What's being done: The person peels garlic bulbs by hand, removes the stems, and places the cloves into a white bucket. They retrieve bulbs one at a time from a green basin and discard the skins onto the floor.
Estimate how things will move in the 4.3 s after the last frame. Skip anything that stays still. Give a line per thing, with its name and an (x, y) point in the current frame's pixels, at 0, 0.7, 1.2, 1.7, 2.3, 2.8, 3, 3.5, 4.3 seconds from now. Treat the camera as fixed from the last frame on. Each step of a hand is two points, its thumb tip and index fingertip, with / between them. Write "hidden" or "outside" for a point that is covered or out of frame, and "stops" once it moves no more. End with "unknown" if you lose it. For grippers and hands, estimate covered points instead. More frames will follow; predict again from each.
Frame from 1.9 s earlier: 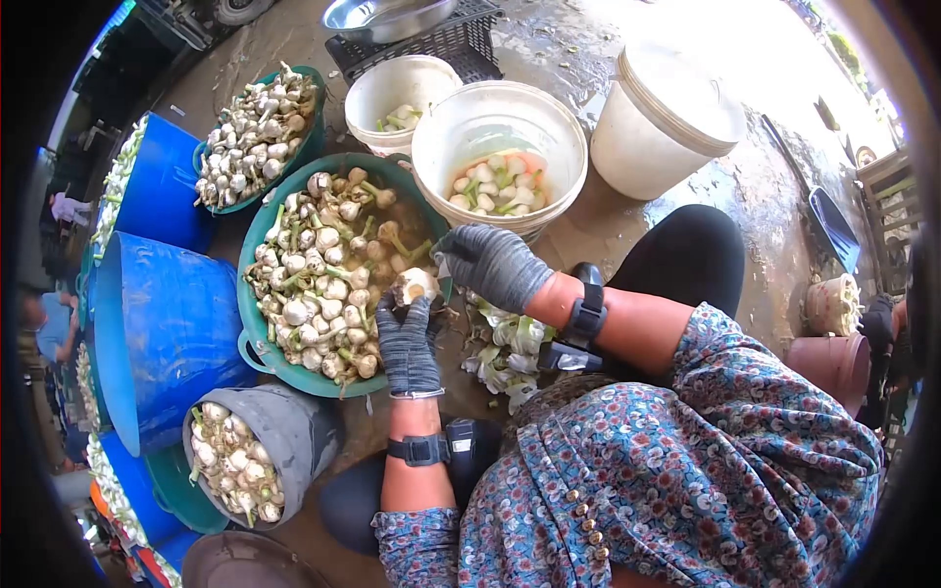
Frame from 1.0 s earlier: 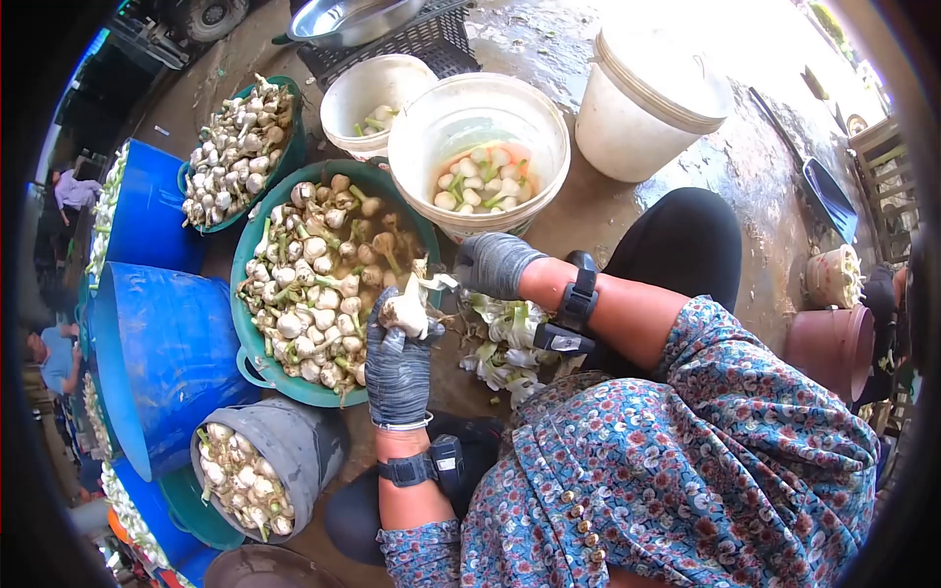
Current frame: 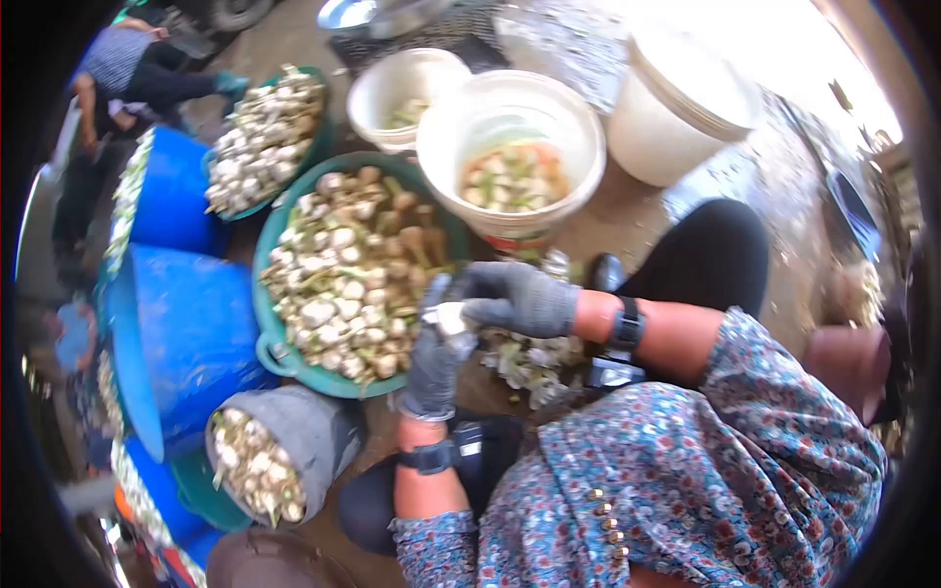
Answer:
large garlic bulb with green stem: hidden hidden hidden hidden (427, 287) (432, 287) (434, 290) (427, 306) (418, 311)
left hand: (471, 325)/(455, 282) (468, 317)/(452, 294) (428, 319)/(435, 304) (353, 337)/(351, 320) (392, 314)/(410, 306) (441, 295)/(416, 286) (444, 298)/(416, 290) (410, 314)/(415, 286) (396, 307)/(413, 281)
right hand: (468, 312)/(466, 303) (467, 306)/(479, 294) (490, 303)/(499, 291) (435, 212)/(435, 225) (435, 292)/(423, 277) (468, 277)/(471, 267) (467, 278)/(474, 271) (463, 279)/(457, 259) (496, 327)/(490, 320)

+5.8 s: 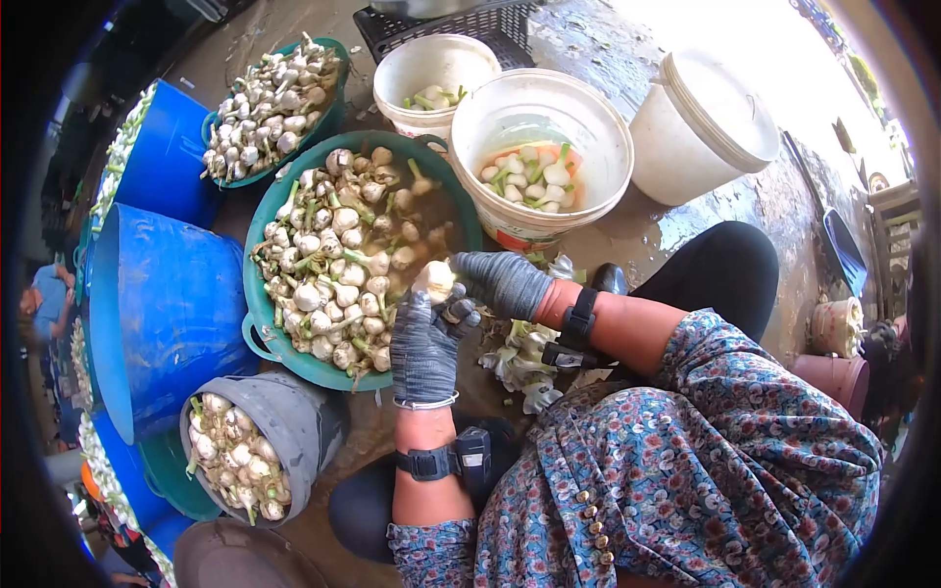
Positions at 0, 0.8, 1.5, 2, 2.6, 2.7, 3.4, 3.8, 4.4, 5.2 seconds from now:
garlic bulb with long green stem: (435, 279) (459, 287) (469, 309) (489, 326) (486, 314) (481, 314) (478, 310) (468, 308) (468, 311) (470, 316)
left hand: (412, 294)/(429, 275) (466, 305)/(444, 276) (477, 311)/(456, 269) (501, 338)/(476, 274) (496, 332)/(474, 273) (489, 325)/(464, 278) (490, 313)/(471, 289) (490, 311)/(472, 284) (483, 323)/(436, 264) (496, 317)/(454, 265)
right hand: (461, 282)/(451, 262) (489, 272)/(491, 262) (500, 284)/(488, 267) (499, 305)/(493, 291) (495, 298)/(496, 296) (498, 311)/(501, 303) (493, 296)/(501, 292) (499, 281)/(510, 274) (507, 320)/(499, 306) (501, 291)/(500, 294)

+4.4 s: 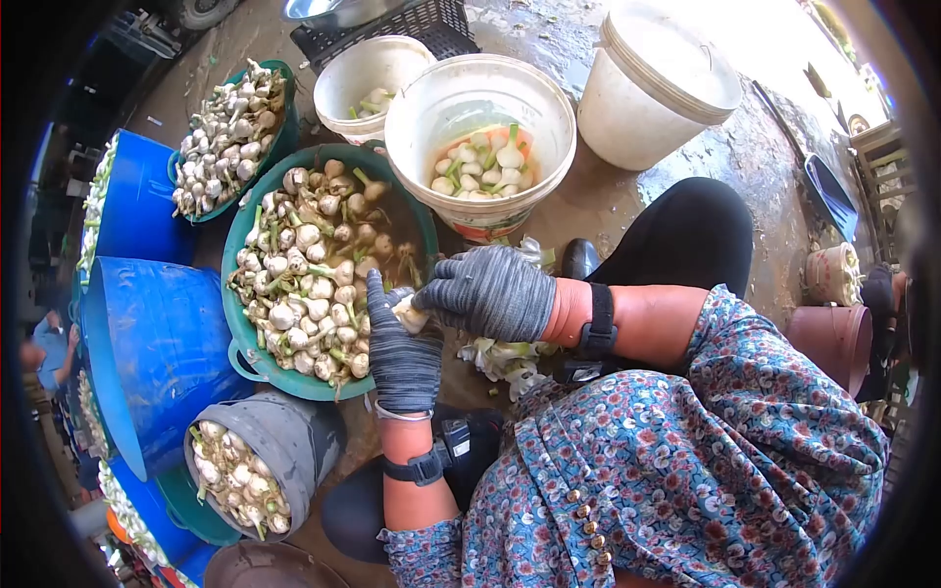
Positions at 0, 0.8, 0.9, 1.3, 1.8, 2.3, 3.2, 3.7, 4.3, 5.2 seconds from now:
garlic bulb with green stem: hidden hidden hidden hidden hidden (388, 293) (388, 301) (405, 302) (415, 313) (427, 315)
left hand: (433, 322)/(376, 270) (436, 316)/(387, 270) (416, 310)/(389, 274) (325, 332)/(319, 306) (329, 332)/(329, 310) (382, 300)/(376, 285) (385, 304)/(374, 291) (395, 310)/(394, 289) (419, 318)/(406, 286) (442, 335)/(396, 277)
right hand: (446, 317)/(437, 304) (444, 287)/(450, 289) (436, 306)/(425, 322) (423, 202)/(416, 215) (398, 285)/(398, 274) (402, 314)/(373, 265) (428, 264)/(430, 255) (438, 252)/(445, 246) (432, 309)/(432, 292) (429, 295)/(432, 282)

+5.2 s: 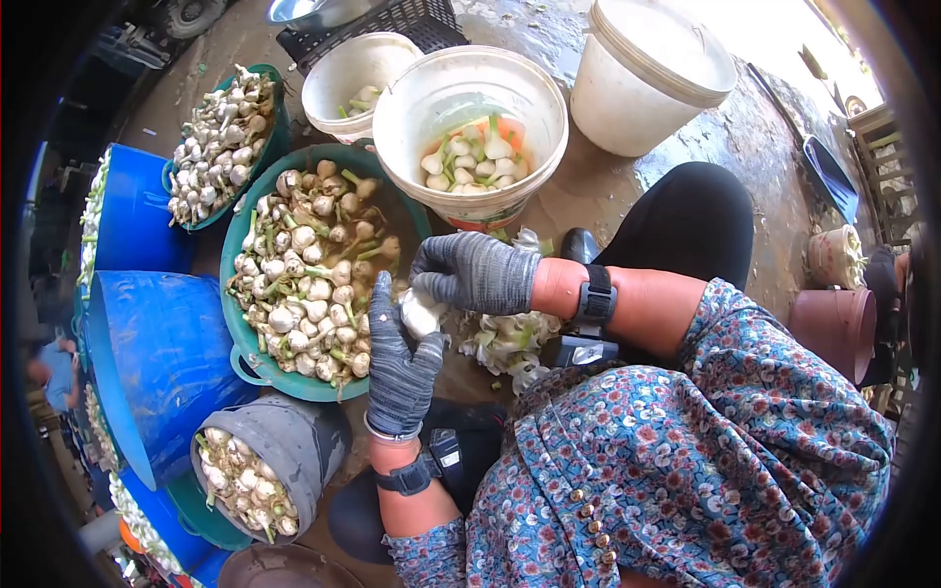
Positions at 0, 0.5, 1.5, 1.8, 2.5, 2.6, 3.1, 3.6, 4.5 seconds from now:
garlic bulb with green stem: (421, 313) (416, 301) (364, 302) (402, 282) hidden hidden hidden hidden hidden
garlic bulb with long green stem: hidden hidden hidden hidden hidden (378, 270) (402, 287) (398, 296) (410, 314)
left hand: (436, 333)/(388, 277) (429, 315)/(412, 291) (372, 309)/(353, 290) (394, 309)/(365, 283) (329, 337)/(316, 321) (338, 332)/(322, 319) (404, 292)/(389, 275) (407, 301)/(391, 282) (427, 320)/(402, 269)
right hand: (421, 293)/(424, 279) (424, 289)/(431, 276) (458, 281)/(475, 266) (416, 294)/(429, 317) (375, 268)/(384, 254) (367, 258)/(377, 247) (415, 249)/(419, 239) (420, 275)/(426, 270) (425, 296)/(421, 281)

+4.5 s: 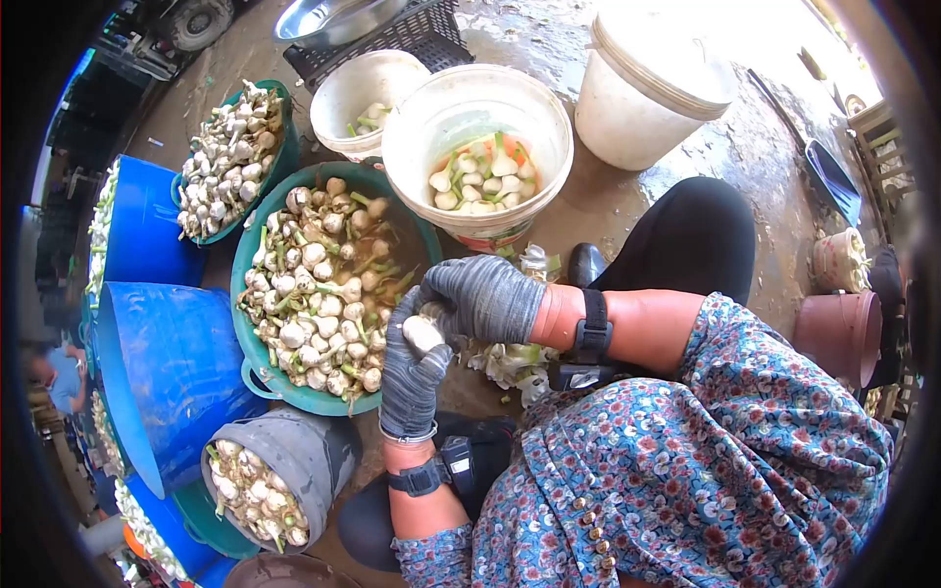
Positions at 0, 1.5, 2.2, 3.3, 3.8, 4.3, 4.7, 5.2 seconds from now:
garlic bulb with long green stem: (422, 334) (408, 355) (411, 329) (415, 327) (402, 328) (380, 336) (405, 327) (393, 328)
left hand: (438, 339)/(413, 290) (358, 329)/(388, 330) (424, 331)/(404, 304) (447, 332)/(402, 305) (432, 339)/(387, 309) (393, 341)/(366, 307) (418, 337)/(392, 306) (393, 343)/(383, 309)
right hand: (436, 316)/(432, 301) (440, 335)/(430, 305) (433, 323)/(431, 308) (436, 316)/(435, 301) (432, 297)/(428, 276) (461, 273)/(467, 266) (431, 323)/(422, 308) (442, 275)/(451, 278)

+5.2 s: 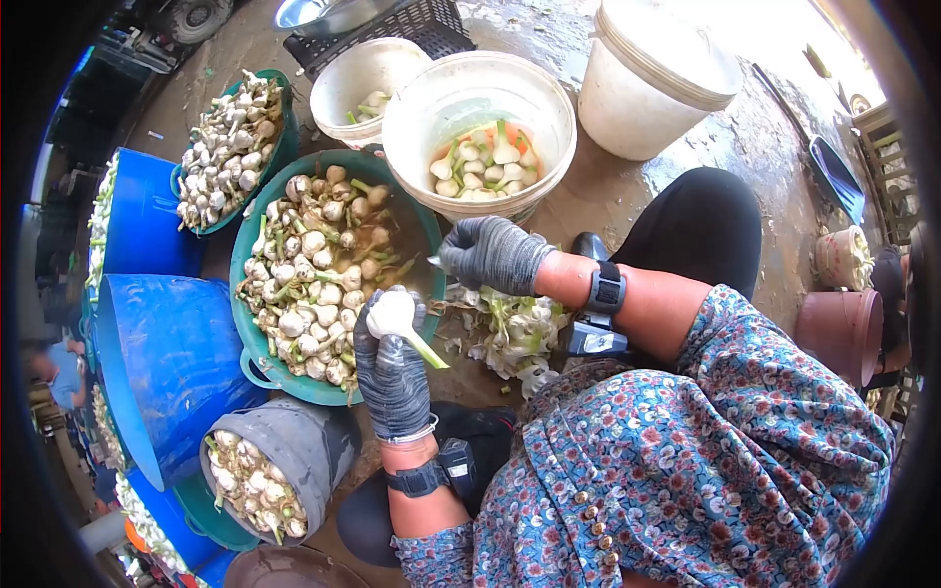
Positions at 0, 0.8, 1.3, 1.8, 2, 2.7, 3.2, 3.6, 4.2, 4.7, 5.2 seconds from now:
garlic bulb with long green stem: (391, 315) (404, 310) (370, 314) (421, 288) hidden hidden hidden hidden hidden hidden hidden
garlic bulb with pale stem: hidden hidden hidden hidden hidden (373, 298) (393, 305) (392, 309) (392, 306) (409, 322) (414, 319)
left hand: (391, 330)/(381, 295) (413, 327)/(385, 299) (370, 332)/(359, 298) (396, 331)/(367, 303) (307, 360)/(292, 340) (352, 336)/(381, 320) (394, 309)/(375, 294) (399, 311)/(377, 301) (380, 322)/(375, 293) (404, 329)/(395, 289) (418, 323)/(398, 291)
right hand: (442, 261)/(451, 264) (429, 271)/(435, 268) (424, 282)/(453, 280) (427, 227)/(413, 283) (430, 133)/(385, 171) (396, 285)/(398, 287) (421, 289)/(421, 276) (419, 295)/(424, 287) (442, 257)/(446, 248) (429, 305)/(421, 292) (426, 300)/(422, 286)

